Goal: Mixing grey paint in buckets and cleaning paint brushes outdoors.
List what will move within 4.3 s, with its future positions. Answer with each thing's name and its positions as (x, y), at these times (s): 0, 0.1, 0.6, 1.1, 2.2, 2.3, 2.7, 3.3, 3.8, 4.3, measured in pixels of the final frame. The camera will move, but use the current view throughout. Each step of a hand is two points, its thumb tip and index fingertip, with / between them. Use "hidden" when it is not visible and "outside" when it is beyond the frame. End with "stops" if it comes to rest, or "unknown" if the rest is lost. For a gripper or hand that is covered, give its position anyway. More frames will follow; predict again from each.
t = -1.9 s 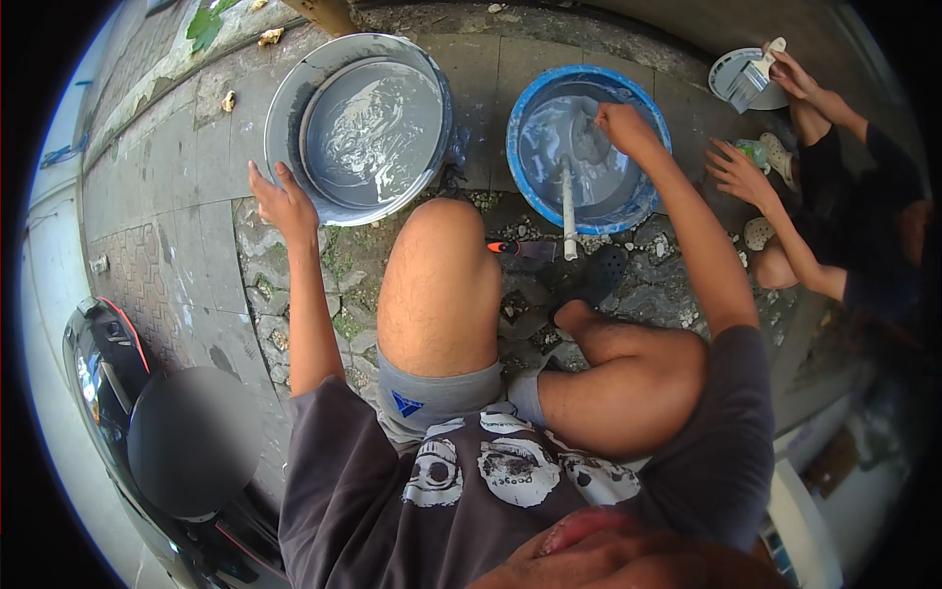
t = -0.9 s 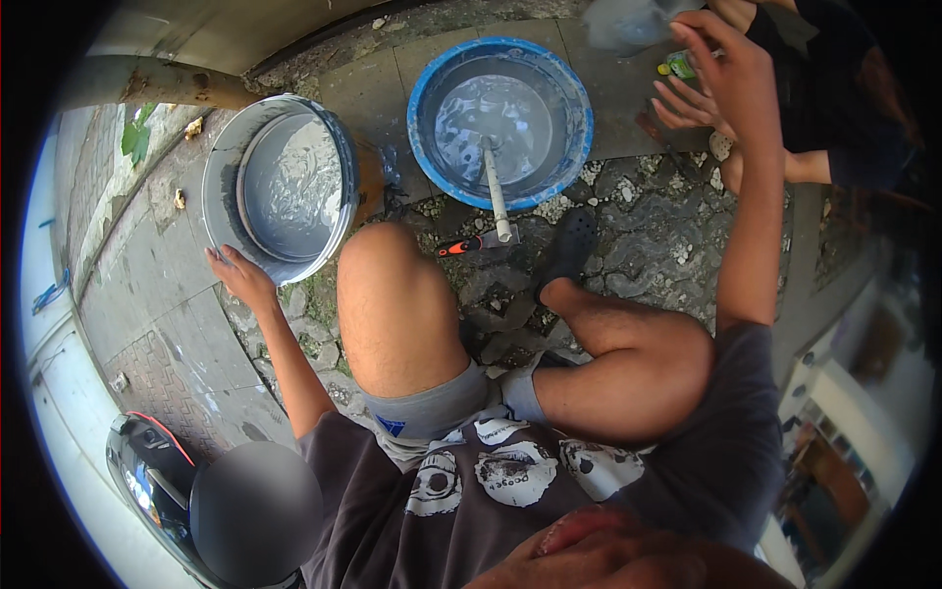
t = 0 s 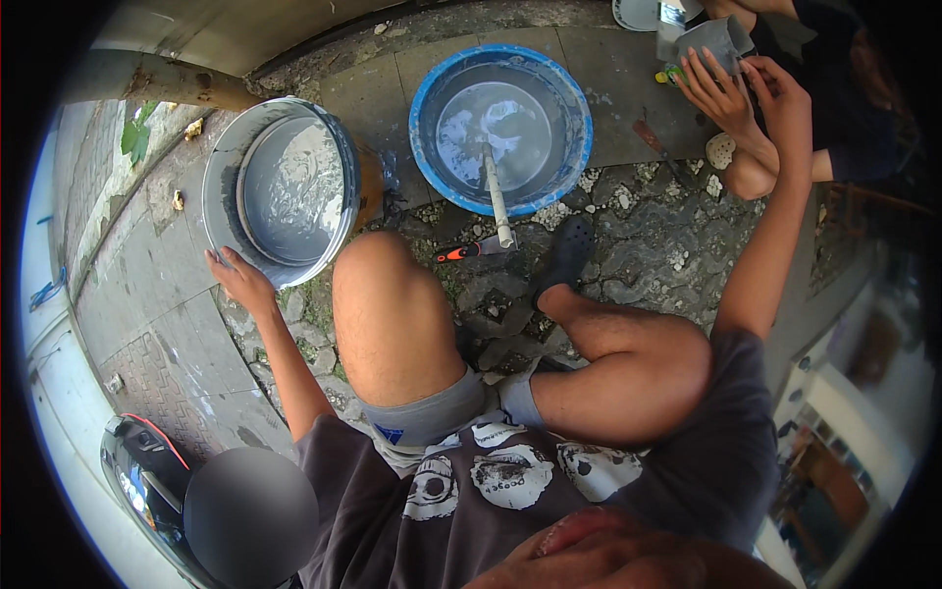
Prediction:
small grey plastic cup: (712, 44) (708, 45) (574, 96) stops
paint-coated white stirring pipe: (496, 196) (496, 196) (496, 196) (496, 196) (511, 168) (504, 170) (509, 172) (524, 156) (517, 163) (529, 125)
right hand: (750, 69)/(747, 59) (745, 70)/(742, 60) (767, 82)/(765, 63) (531, 259)/(505, 215) (501, 185)/(507, 176) (497, 183)/(500, 175) (498, 183)/(500, 174) (510, 166)/(520, 166) (507, 164)/(515, 164) (540, 117)/(548, 123)

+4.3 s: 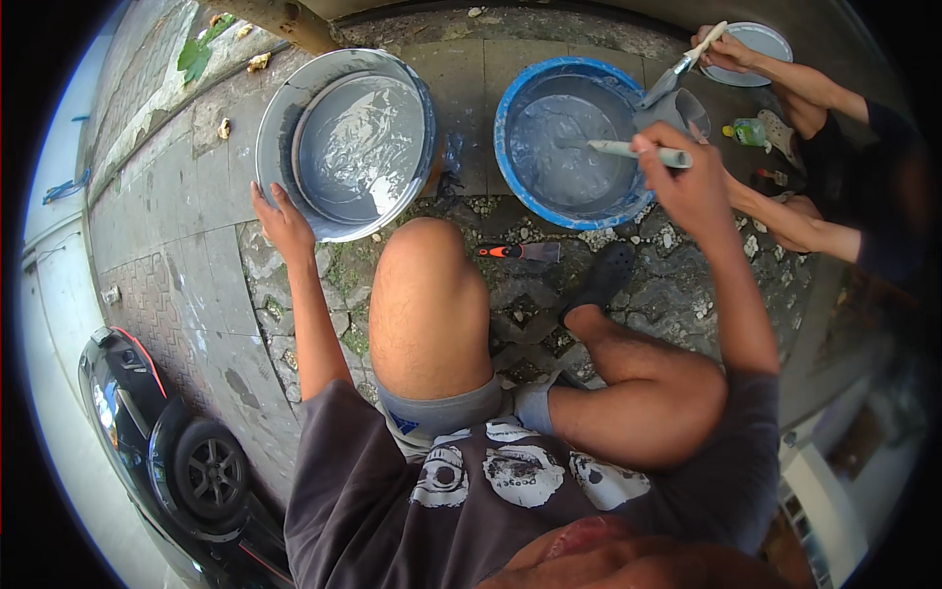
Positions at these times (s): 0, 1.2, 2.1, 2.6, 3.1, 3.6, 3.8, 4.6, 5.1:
paint-coated white stirring pipe: (624, 149) (733, 142) (477, 80) (427, 115) (423, 124) (538, 85) (693, 92) (774, 152) (780, 133)
right hand: (641, 145)/(644, 152) (887, 197)/(857, 184) (598, 36)/(570, 57) (481, 83)/(476, 103) (542, 65)/(523, 82) (760, 107)/(731, 103) (861, 200)/(844, 198) (846, 142)/(824, 154) (844, 108)/(824, 125)

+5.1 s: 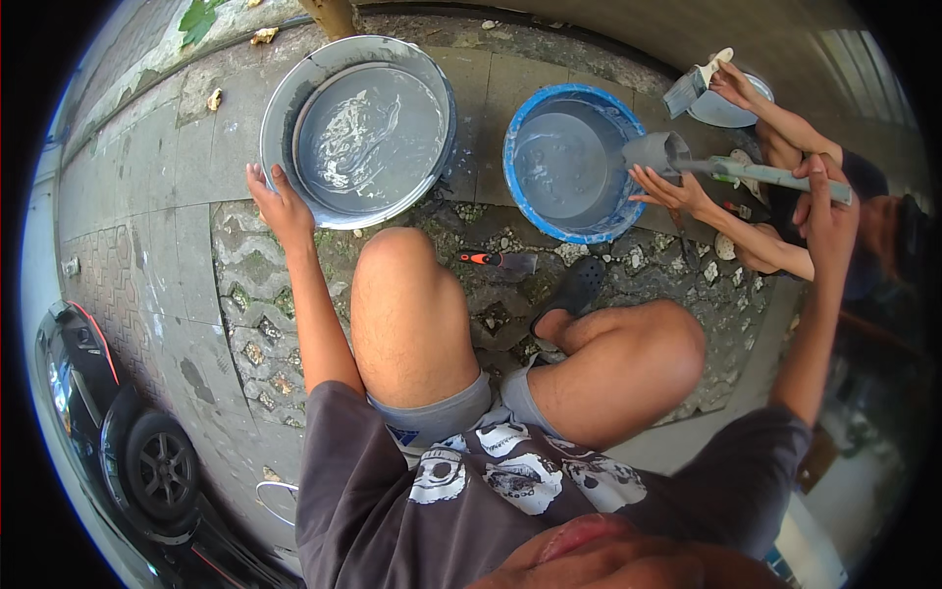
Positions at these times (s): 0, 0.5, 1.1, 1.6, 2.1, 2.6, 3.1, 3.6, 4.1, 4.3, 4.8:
paint-coated white stirring pipe: (762, 174) (800, 203) (676, 116) (445, 106) (423, 130) (448, 127) (598, 86) (763, 201) (759, 216) (750, 199) (744, 170)
right hand: (819, 159)/(799, 171) (899, 252)/(882, 246) (844, 180)/(823, 170) (473, 79)/(472, 97) (481, 85)/(466, 105) (563, 86)/(544, 99) (772, 154)/(754, 151) (841, 298)/(829, 295) (841, 261)/(822, 255) (814, 207)/(794, 214) (804, 159)/(787, 171)

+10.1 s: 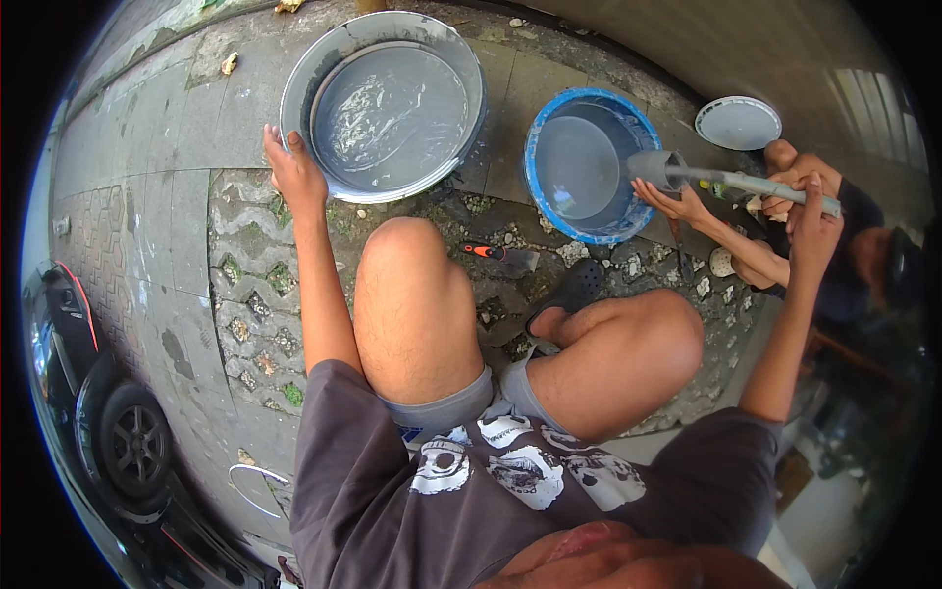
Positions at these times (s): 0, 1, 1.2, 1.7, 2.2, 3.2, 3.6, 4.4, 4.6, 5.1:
paint-coated white stirring pipe: (755, 184) (773, 186) (775, 186) (776, 185) (775, 180) (779, 187) (784, 187) (793, 189) (802, 193) (834, 236)
right hand: (812, 176)/(795, 187) (828, 180)/(811, 188) (829, 179)/(812, 186) (837, 181)/(820, 187) (830, 180)/(816, 189) (838, 181)/(822, 186) (829, 181)/(816, 186) (845, 190)/(829, 193) (858, 204)/(843, 204) (907, 297)/(890, 286)

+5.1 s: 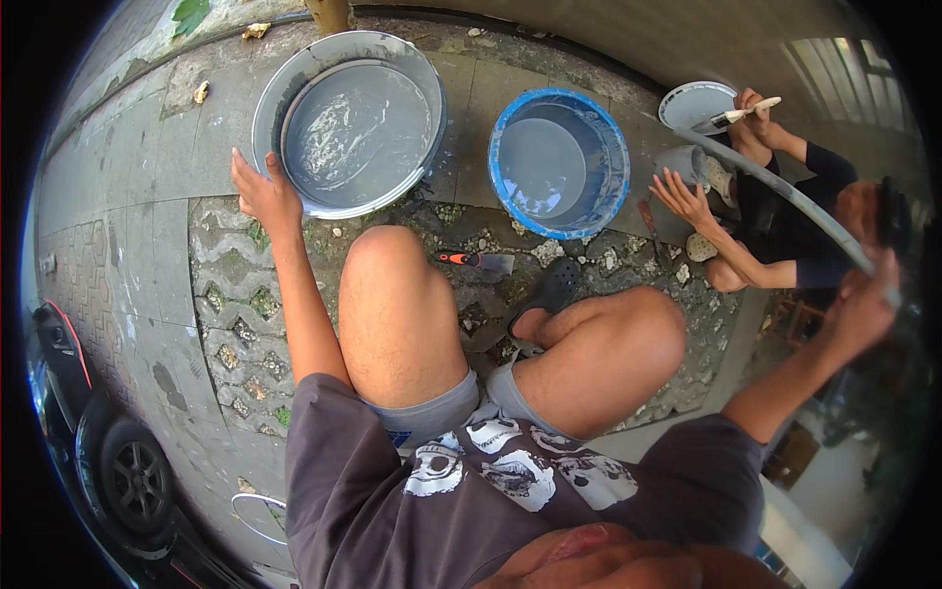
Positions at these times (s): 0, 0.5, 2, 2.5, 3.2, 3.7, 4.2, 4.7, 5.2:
paint-coated white stirring pipe: (802, 202) (597, 181) (606, 156) (598, 168) (601, 189) (503, 158) stops
right hand: (887, 250)/(868, 243) (613, 167)/(615, 177) (620, 156)/(615, 161) (615, 166)/(618, 164) (629, 190)/(632, 177) (626, 247)/(639, 216) (579, 316)/(577, 320) (460, 262)/(458, 245) (459, 255)/(457, 242)

